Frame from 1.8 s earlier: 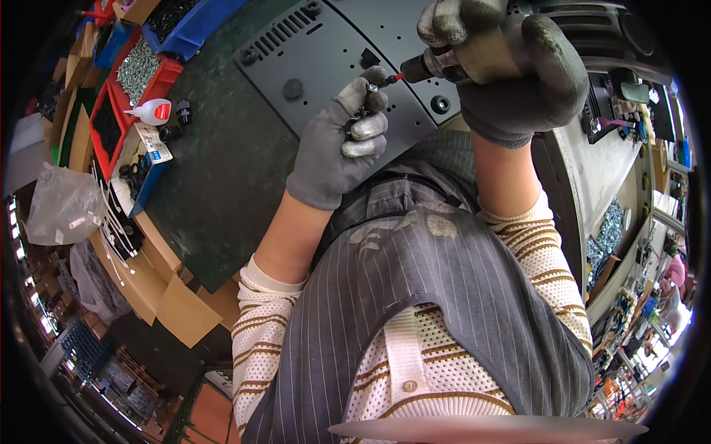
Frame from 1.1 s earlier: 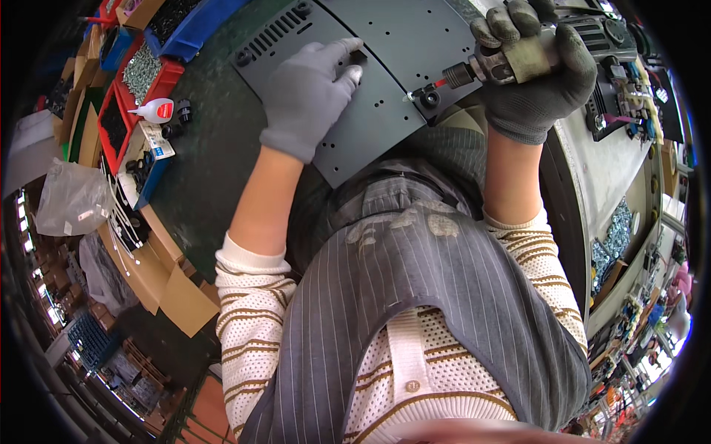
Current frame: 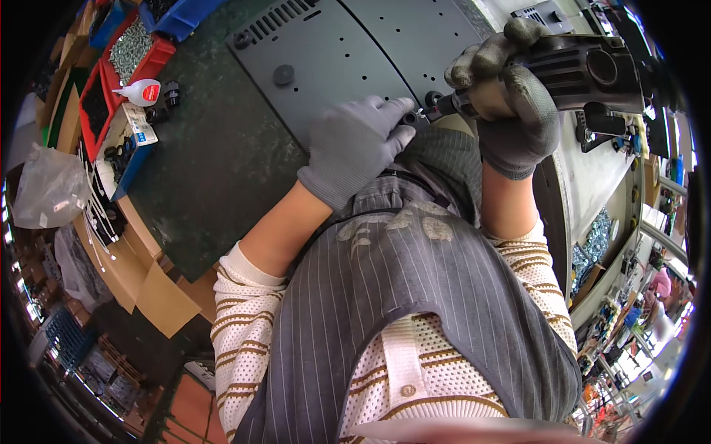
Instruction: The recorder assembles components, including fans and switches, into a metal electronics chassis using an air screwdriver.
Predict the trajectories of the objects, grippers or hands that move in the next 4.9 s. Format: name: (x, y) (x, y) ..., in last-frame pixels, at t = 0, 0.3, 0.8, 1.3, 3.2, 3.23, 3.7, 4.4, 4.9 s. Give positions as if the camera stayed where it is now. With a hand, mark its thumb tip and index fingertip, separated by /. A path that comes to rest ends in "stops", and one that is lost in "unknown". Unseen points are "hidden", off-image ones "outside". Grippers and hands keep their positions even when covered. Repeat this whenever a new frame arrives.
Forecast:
air screwdriver with orange coiled hose: (533, 83) (511, 75) (489, 75) (541, 67) (496, 41) (496, 43) (472, 80) (398, 107) (377, 83)
round black rubber foot: (284, 75) (284, 75) (284, 75) (284, 75) (284, 75) (284, 75) (286, 85) (341, 151) hidden
left hand: (412, 130)/(405, 103) (416, 128)/(406, 104) (424, 121)/(407, 103) (314, 71)/(336, 58) (293, 85)/(305, 78) (292, 81)/(294, 72) (311, 94)/(300, 83) (354, 163)/(339, 139) (354, 161)/(336, 158)
right hand: (522, 87)/(547, 33) (454, 81)/(467, 28) (459, 91)/(451, 39) (542, 75)/outside (540, 28)/outside (540, 29)/outside (517, 72)/outside (351, 136)/(347, 57) (317, 156)/(308, 106)

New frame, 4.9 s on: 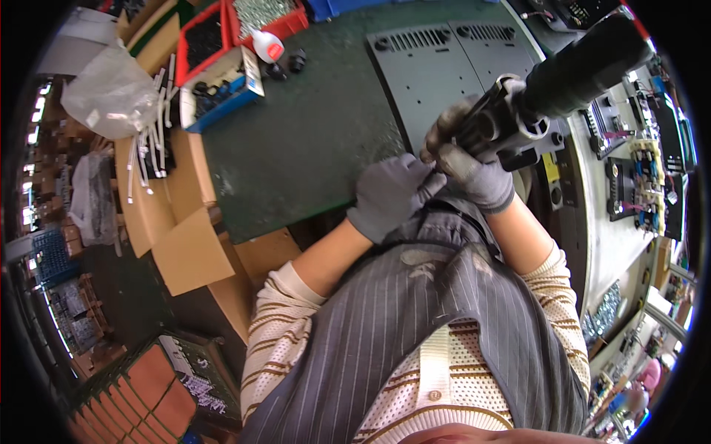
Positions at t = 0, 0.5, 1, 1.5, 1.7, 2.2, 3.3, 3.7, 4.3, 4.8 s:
air screwdriver with orange coiled hose: (505, 117) (540, 144) (453, 144) (433, 119) (437, 120) (425, 127) (425, 117) (427, 124) (491, 196) (520, 227)
left hand: (444, 180)/(426, 174) (474, 155)/(456, 107) (398, 98)/(413, 79) outside outside/(238, 2) (202, 61)/(197, 53) (162, 46)/(175, 35) (181, 70)/(196, 53) (390, 92)/(405, 82) (479, 107)/(490, 125)
right hand: (446, 155)/(450, 116) (478, 160)/(493, 108) (434, 125)/(418, 136) (425, 134)/(407, 112) (418, 136)/(409, 114) (419, 147)/(415, 119) (424, 141)/(419, 120) (423, 144)/(414, 118) (500, 239)/(475, 180) (522, 270)/(506, 206)

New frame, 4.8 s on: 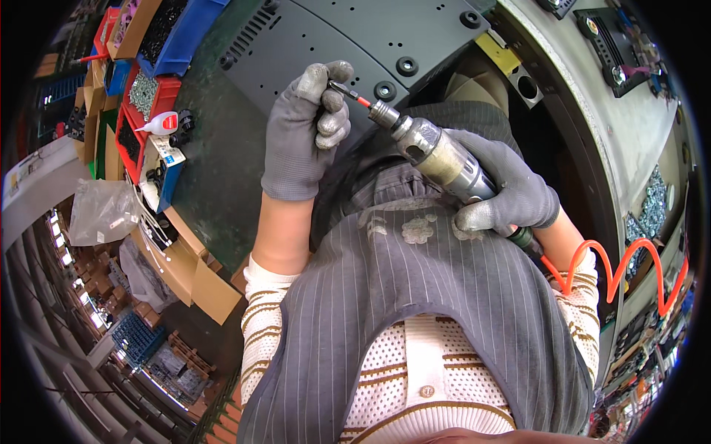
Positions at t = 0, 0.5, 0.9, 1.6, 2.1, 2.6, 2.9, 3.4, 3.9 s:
air screwdriver with orange coiled hose: (450, 166) (457, 170) (493, 171) (488, 159) (492, 156) (403, 163) (378, 166) (385, 166) (394, 171)
left hand: (308, 67)/(345, 68) (337, 59)/(374, 68) (267, 81)/(280, 54) (273, 75)/(291, 54) (264, 76)/(286, 54) (260, 100)/(294, 94) (250, 116)/(277, 105) (259, 114)/(286, 101) (266, 111)/(289, 100)
right hand: (463, 227)/(430, 143) (469, 226)/(443, 144) (495, 215)/(484, 154) (485, 195)/(480, 136) (490, 194)/(483, 133) (419, 219)/(388, 147) (392, 219)/(359, 146) (400, 220)/(365, 149) (408, 223)/(372, 150)

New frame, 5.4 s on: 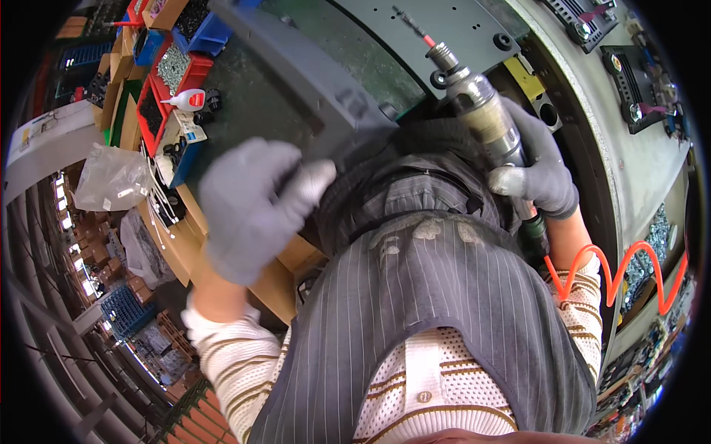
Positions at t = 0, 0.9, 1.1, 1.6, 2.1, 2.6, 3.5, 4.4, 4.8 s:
air screwdriver with orange coiled hose: (494, 133) (482, 152) (483, 155) (476, 138) (480, 168) (484, 168) (481, 174) stops
dark gray L-shaped metal chassis: (322, 94) (341, 72) (348, 69) (342, 64) (352, 51) stops
left hand: (337, 170)/(296, 168) (346, 68)/(323, 55) (346, 70)/(332, 54) (343, 64)/(326, 48) (131, 140)/(133, 117) (147, 121)/(145, 121) (177, 72)/(172, 67) (174, 68)/(170, 68) (167, 76)/(166, 71)
right hand: (498, 185)/(472, 103) (492, 218)/(461, 124) (482, 218)/(460, 123) (473, 209)/(455, 114) (479, 199)/(466, 147) (485, 203)/(470, 149) (478, 215)/(472, 166) (470, 214)/(469, 162) (470, 211)/(466, 159)

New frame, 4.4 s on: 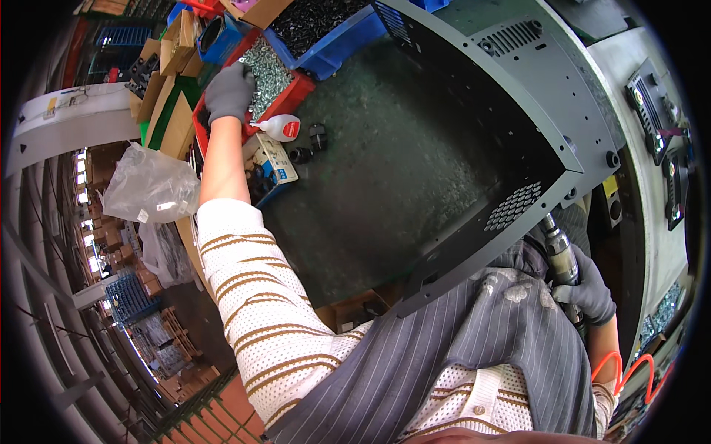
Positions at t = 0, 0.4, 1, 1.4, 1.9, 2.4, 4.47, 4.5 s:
air screwdriver with orange coiled hose: (564, 266) (560, 264) (556, 264) (558, 264) (561, 263) (558, 262) (594, 299) (598, 296)
left hand: (249, 73)/(242, 70) (241, 80)/(239, 73) (248, 78)/(248, 72) (247, 81)/(249, 69) (252, 85)/(253, 69) (253, 82)/(253, 69) (313, 213)/(301, 226) (309, 214)/(299, 229)
right hand: (557, 301)/(554, 248) (558, 298)/(553, 245) (558, 299)/(553, 248) (557, 299)/(552, 247) (556, 298)/(551, 244) (557, 299)/(551, 245) (606, 304)/(600, 273) (610, 302)/(604, 274)

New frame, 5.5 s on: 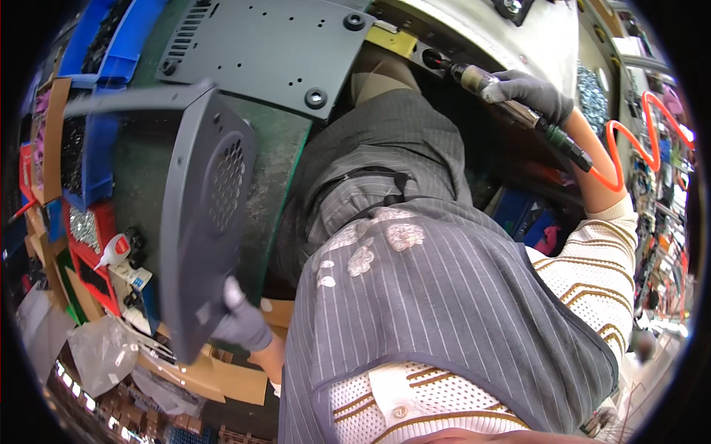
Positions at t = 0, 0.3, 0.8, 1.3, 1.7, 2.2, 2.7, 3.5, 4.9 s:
air screwdriver with orange coiled hose: (505, 98) (486, 69) (474, 40) stops
dark gray L-shaped metal chassis: (206, 178) (200, 204) (195, 165) (196, 185) (199, 175) (189, 151) (199, 152) (167, 181) (183, 202)
dark gray L-shaped metal chassis: (267, 50) (267, 50) (267, 50) (265, 41) outside (227, 22) (241, 10) stops
left hand: (218, 281)/(197, 277) (190, 324)/(155, 327) (221, 281)/(172, 278) (256, 248)/(235, 239) (265, 240)/(253, 240) (281, 197)/(268, 204) (277, 202)/(255, 196) (234, 206)/(196, 201) (288, 253)/(282, 245)
right hand: (488, 90)/(487, 101) (491, 55)/(468, 66) (343, 108)/(334, 107) (371, 157)/(346, 175) (423, 55)/(403, 17) outside (558, 98)/(567, 109) (529, 66)/(534, 77) (571, 30)/(568, 15)

